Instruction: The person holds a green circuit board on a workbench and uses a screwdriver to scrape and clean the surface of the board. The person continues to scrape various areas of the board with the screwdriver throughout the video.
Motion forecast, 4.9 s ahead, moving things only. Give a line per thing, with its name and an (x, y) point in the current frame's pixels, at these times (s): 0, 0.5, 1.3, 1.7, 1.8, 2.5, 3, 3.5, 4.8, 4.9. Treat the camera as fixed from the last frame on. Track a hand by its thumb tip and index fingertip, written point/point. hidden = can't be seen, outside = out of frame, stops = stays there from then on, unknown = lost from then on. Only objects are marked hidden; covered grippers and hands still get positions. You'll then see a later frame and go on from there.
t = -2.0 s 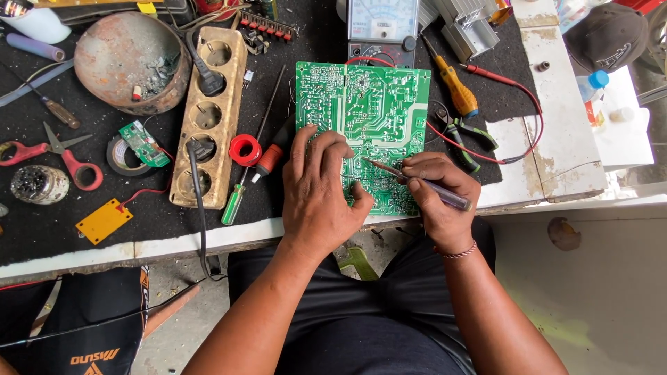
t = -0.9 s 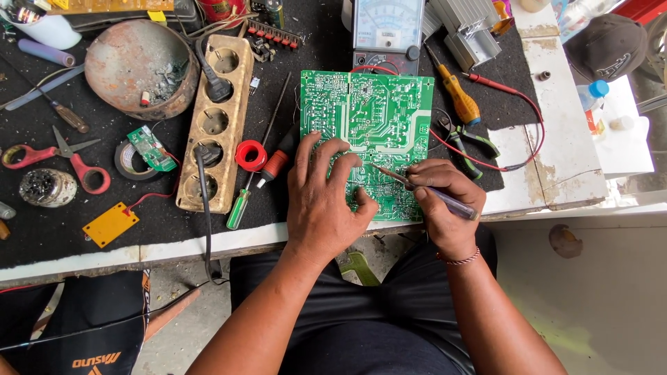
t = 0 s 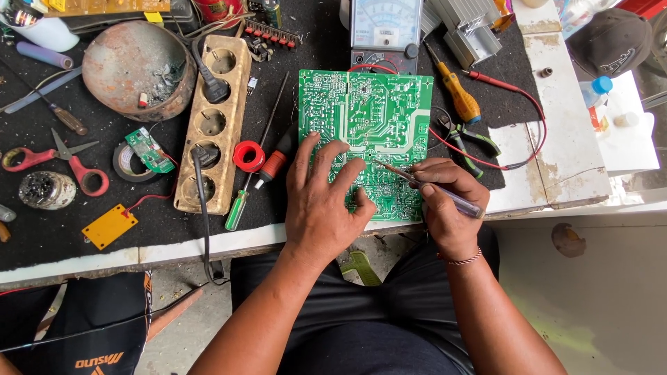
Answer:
purple-handled screwdriver: (429, 189) (428, 191) (420, 193) stops
right hand: (421, 186)/(420, 175) (419, 189)/(419, 180) (404, 189)/(406, 183) (403, 191)/(406, 184) (407, 191)/(409, 184) (402, 191)/(405, 184) (403, 191)/(406, 184) stops

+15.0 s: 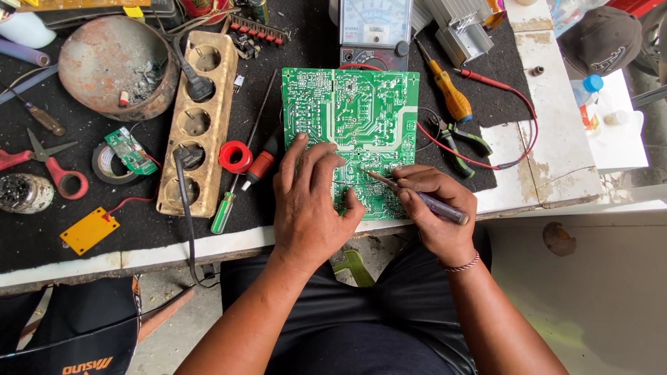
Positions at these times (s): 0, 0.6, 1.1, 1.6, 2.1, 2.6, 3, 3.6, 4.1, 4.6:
purple-handled screwdriver: (417, 196) (410, 193) (412, 192) (406, 191) (403, 193) (407, 190) (403, 190) (411, 189) (420, 182) (419, 184)
left hand: (346, 191)/(344, 162) (347, 191)/(344, 163) (347, 192)/(344, 163) (347, 191)/(344, 162) (347, 191)/(344, 162) (347, 192)/(344, 160) (347, 192)/(344, 160) (348, 191)/(346, 167) (347, 192)/(351, 161) (346, 191)/(356, 150)
right hand: (398, 191)/(402, 183) (394, 191)/(397, 183) (395, 191)/(400, 183) (392, 192)/(396, 182) (388, 194)/(393, 183) (393, 190)/(397, 181) (388, 192)/(392, 183) (395, 189)/(398, 181) (415, 179)/(415, 171) (413, 182)/(412, 172)

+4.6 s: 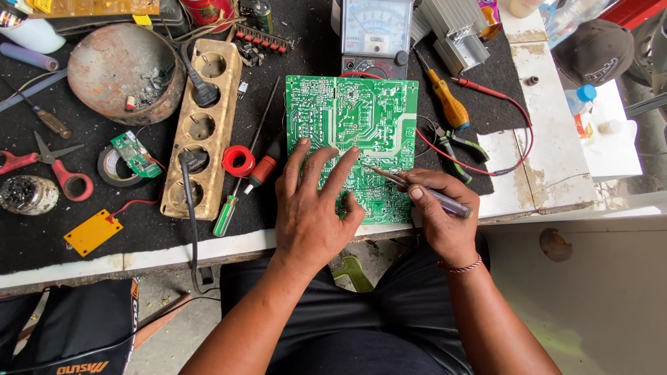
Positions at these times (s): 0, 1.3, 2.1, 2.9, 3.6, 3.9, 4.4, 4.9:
purple-handled screwdriver: (418, 190) (413, 191) (410, 198) stops
left hand: (347, 196)/(356, 156) (347, 195)/(350, 164) (348, 195)/(343, 177) (347, 195)/(340, 182) (347, 195)/(338, 163) (346, 195)/(337, 160) (343, 198)/(330, 148) (339, 198)/(339, 164)
right hand: (412, 187)/(411, 178) (398, 190)/(400, 182) (394, 194)/(398, 189) (389, 201)/(393, 192) stops

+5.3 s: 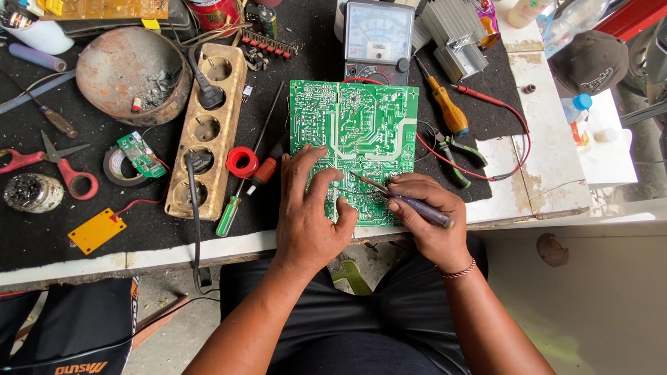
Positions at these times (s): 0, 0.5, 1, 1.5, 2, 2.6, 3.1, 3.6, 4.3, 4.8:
right hand: (389, 203)/(391, 191) (389, 207)/(392, 195) (393, 206)/(395, 198) (394, 204)/(397, 195) (394, 202)/(397, 193) (398, 199)/(402, 194) (395, 197)/(400, 189) (392, 200)/(397, 192) (393, 199)/(399, 189) (400, 194)/(404, 185)

